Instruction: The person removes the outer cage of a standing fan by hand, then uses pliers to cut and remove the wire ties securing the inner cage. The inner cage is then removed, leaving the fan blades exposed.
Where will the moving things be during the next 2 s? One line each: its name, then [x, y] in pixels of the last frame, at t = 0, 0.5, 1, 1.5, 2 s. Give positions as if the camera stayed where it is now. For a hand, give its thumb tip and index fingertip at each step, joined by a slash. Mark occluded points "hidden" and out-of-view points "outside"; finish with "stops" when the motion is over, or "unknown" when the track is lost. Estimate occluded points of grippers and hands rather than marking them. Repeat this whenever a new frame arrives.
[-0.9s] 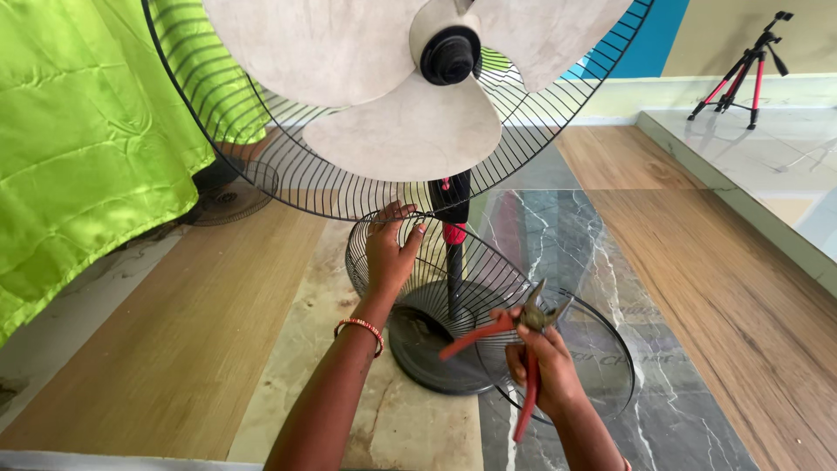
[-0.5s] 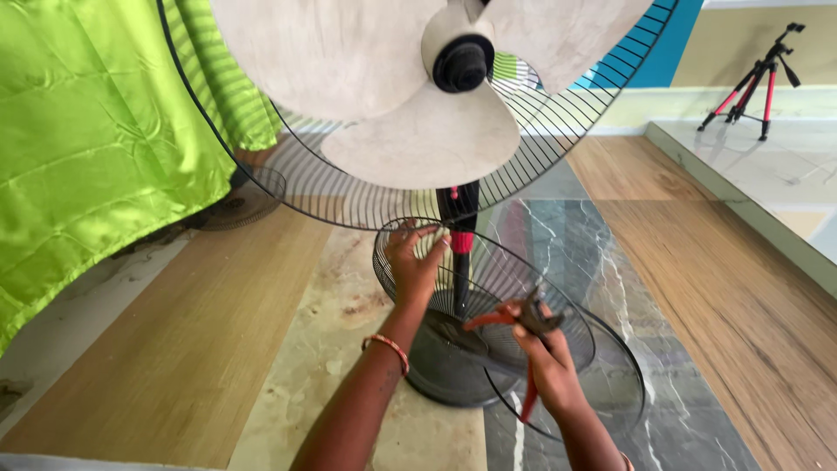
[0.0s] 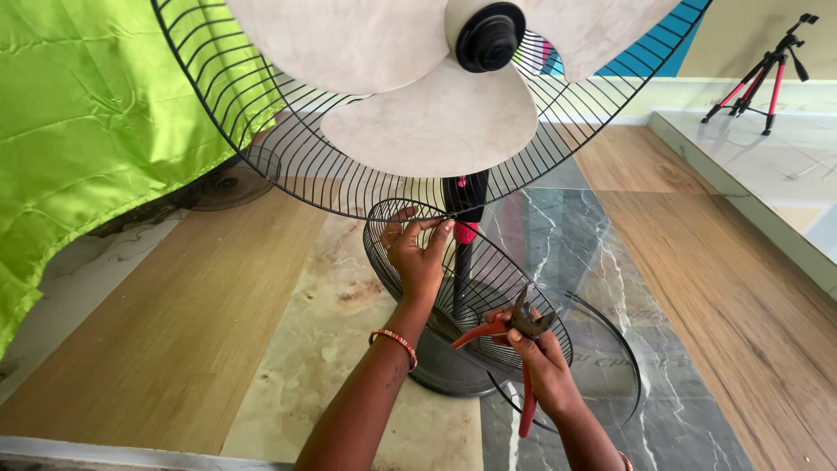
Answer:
red-handled pliers: [521, 335] [508, 344] [506, 360] [446, 417] [449, 438]
black wire front fan cage: [464, 290] [467, 299] [466, 310] [449, 308] [433, 267]
left hand: [453, 224]/[441, 225] [436, 223]/[432, 231] [433, 222]/[433, 217] [416, 234]/[409, 239] [420, 231]/[407, 227]
right hand: [513, 330]/[500, 320] [500, 340]/[486, 326] [505, 361]/[483, 341] [435, 427]/[443, 412] [443, 445]/[440, 430]

